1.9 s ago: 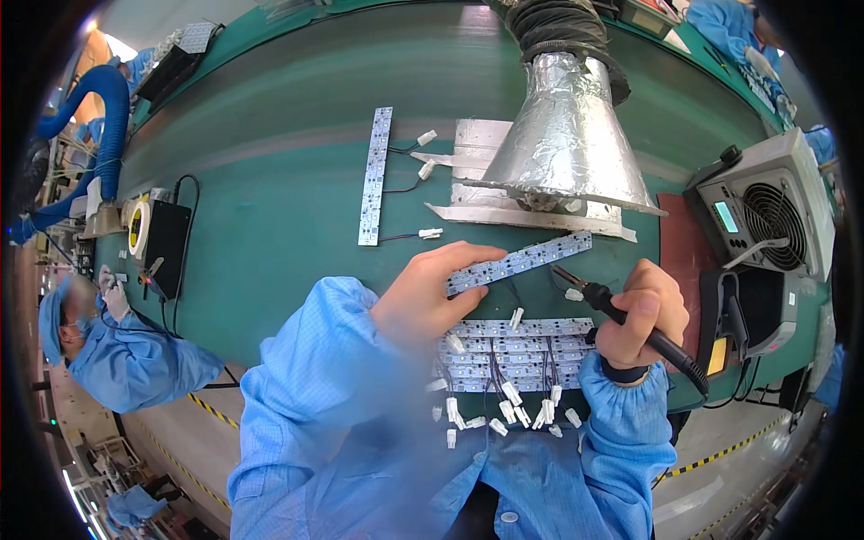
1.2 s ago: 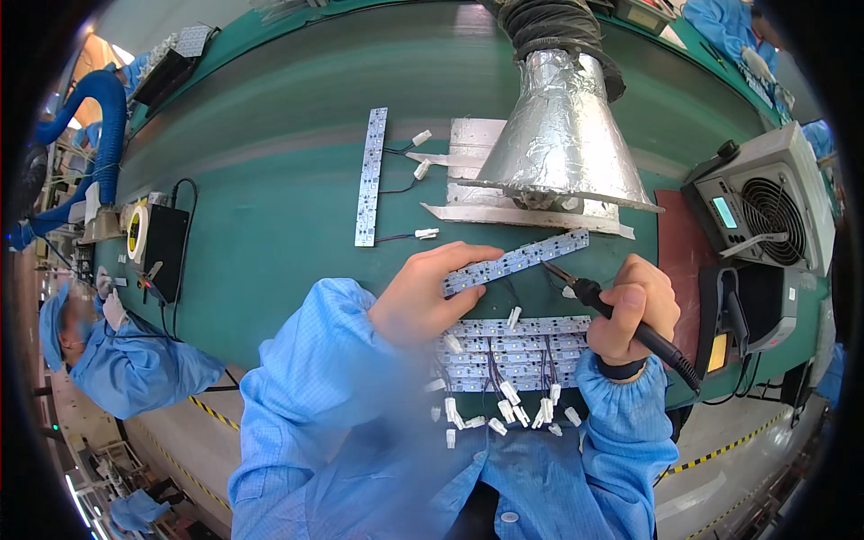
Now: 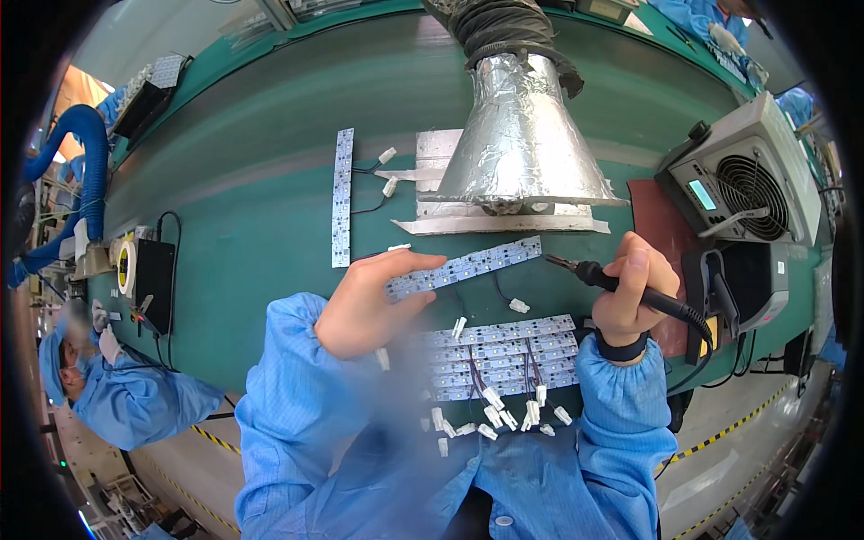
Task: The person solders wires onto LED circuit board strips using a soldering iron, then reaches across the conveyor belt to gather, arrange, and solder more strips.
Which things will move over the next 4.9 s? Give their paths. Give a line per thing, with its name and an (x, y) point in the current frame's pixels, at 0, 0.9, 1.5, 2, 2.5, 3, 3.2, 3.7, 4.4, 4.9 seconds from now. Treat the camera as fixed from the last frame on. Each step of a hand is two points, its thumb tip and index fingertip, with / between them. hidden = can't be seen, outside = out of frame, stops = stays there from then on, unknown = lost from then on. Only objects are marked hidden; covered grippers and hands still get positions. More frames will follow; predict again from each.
black soldering iron: (626, 286) (622, 287) (668, 270) (665, 269) (663, 266) (659, 261) (658, 260) (658, 262) (661, 263) (682, 269)
LED circuit strip with wires: (464, 267) (465, 267) (477, 302) (478, 324) (348, 243) (333, 192) (333, 190) (316, 188) (317, 201) (317, 201)
LED circuit strip with wires: (497, 331) (497, 331) (497, 331) (497, 331) (497, 331) (497, 331) (497, 331) (497, 331) (494, 330) (490, 263)
left hand: (428, 297)/(440, 263) (428, 297)/(439, 263) (420, 307)/(438, 261) (415, 309)/(436, 275) (291, 280)/(291, 241) (323, 226)/(310, 206) (337, 224)/(314, 203) (319, 217)/(308, 198) (460, 355)/(461, 324) (455, 303)/(461, 278)
right hand: (636, 249)/(616, 274) (626, 248)/(611, 269) (688, 234)/(661, 257) (683, 233)/(657, 255) (684, 232)/(659, 253) (689, 229)/(659, 250) (687, 230)/(660, 250) (686, 228)/(658, 248) (689, 229)/(659, 251) (717, 248)/(686, 261)

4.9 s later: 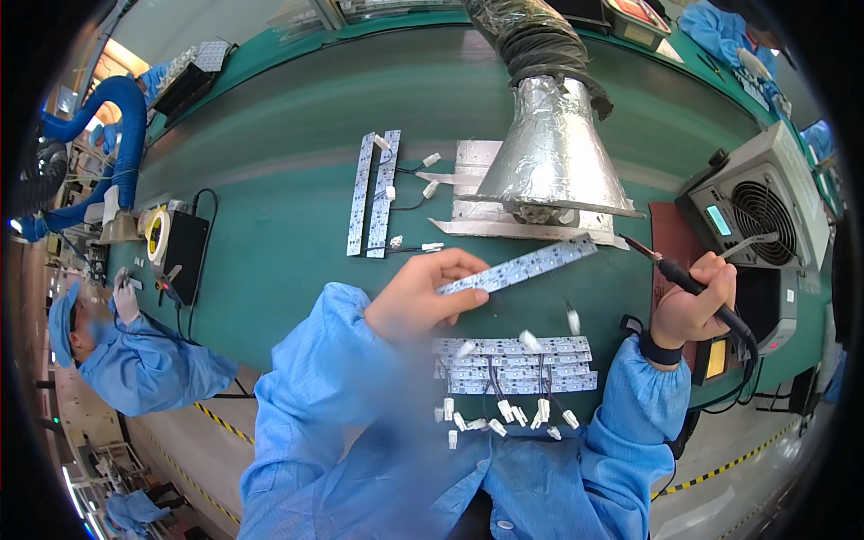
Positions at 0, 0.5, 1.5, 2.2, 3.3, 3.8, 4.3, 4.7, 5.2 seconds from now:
black soldering iron: (694, 286) (587, 340) (565, 335) (631, 302) (615, 306) (672, 292) (643, 296) stops
LED circuit strip with wires: (517, 269) (523, 261) (524, 261) (518, 263) (518, 262) (506, 270) (498, 272) stops
left hand: (482, 301)/(490, 279) (484, 290)/(497, 258) (483, 291)/(499, 257) (480, 293)/(493, 260) (480, 294)/(493, 261) (470, 300)/(480, 268) (459, 295)/(471, 268) stops
right hand: (727, 268)/(698, 280) (604, 326)/(590, 328) (563, 313)/(563, 324) (656, 279)/(631, 294) (627, 274)/(609, 287) (704, 268)/(675, 290) (659, 259)/(639, 285) (653, 260)/(635, 285) (651, 260)/(633, 282)

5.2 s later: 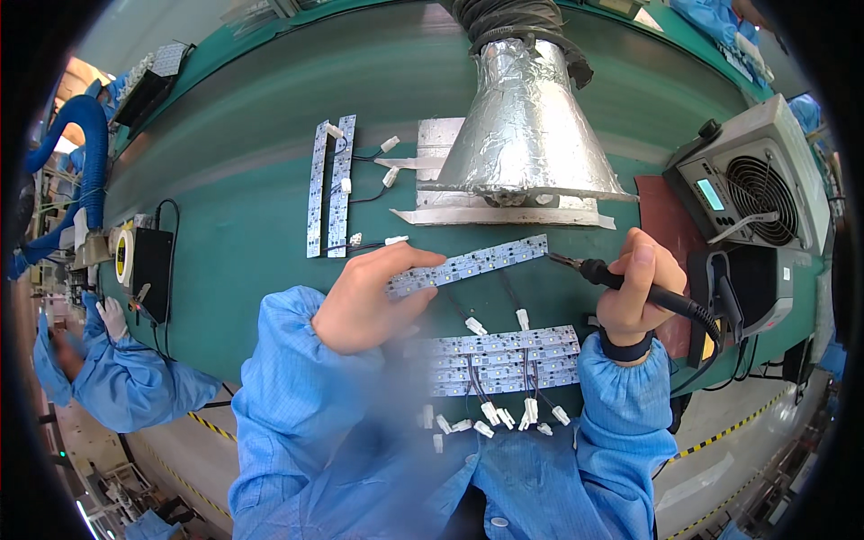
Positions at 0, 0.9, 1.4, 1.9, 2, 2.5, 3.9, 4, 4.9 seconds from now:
black soldering iron: (626, 283) (665, 260) (661, 254) (660, 253) (661, 253) (673, 257) (561, 333) (560, 332) (622, 304)
LED circuit strip with wires: (468, 263) (346, 266) (306, 180) (311, 183) stops
LED circuit strip with wires: (499, 340) (499, 340) (499, 340) (499, 340) (499, 340) (497, 336) hidden hidden (502, 250)
left hand: (429, 294)/(436, 263) (315, 307)/(312, 277) (323, 213)/(302, 192) (322, 216)/(306, 199) (335, 236)/(323, 220) (464, 358)/(465, 333) unknown
right hand: (642, 245)/(620, 267) (689, 226)/(662, 248) (681, 218)/(655, 244) (678, 216)/(653, 242) (677, 216)/(652, 242) (689, 218)/(663, 244) (563, 308)/(559, 316) (562, 307)/(558, 316) (652, 284)/(624, 292)

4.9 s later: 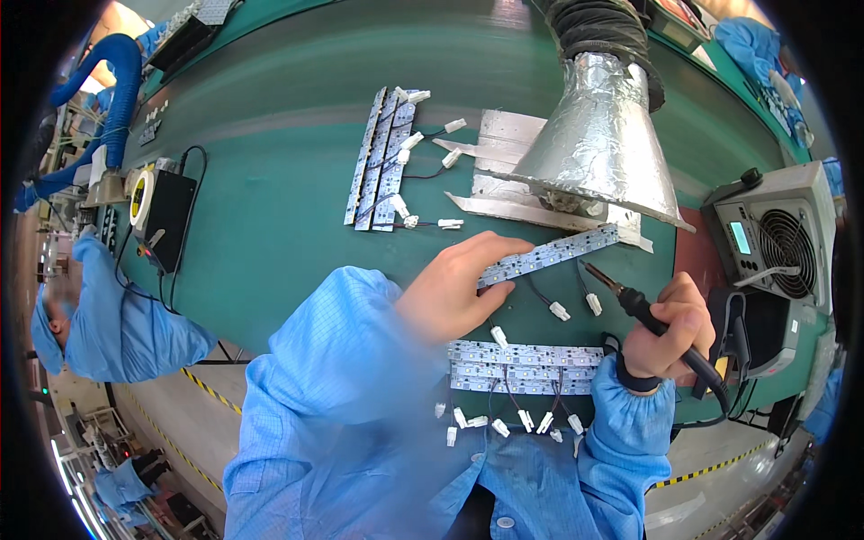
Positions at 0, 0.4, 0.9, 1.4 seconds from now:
black soldering iron: (659, 325) (646, 318) (643, 315) (650, 318)
right hand: (690, 311)/(660, 314) (670, 296)/(645, 299) (668, 292)/(642, 301) (676, 296)/(649, 304)

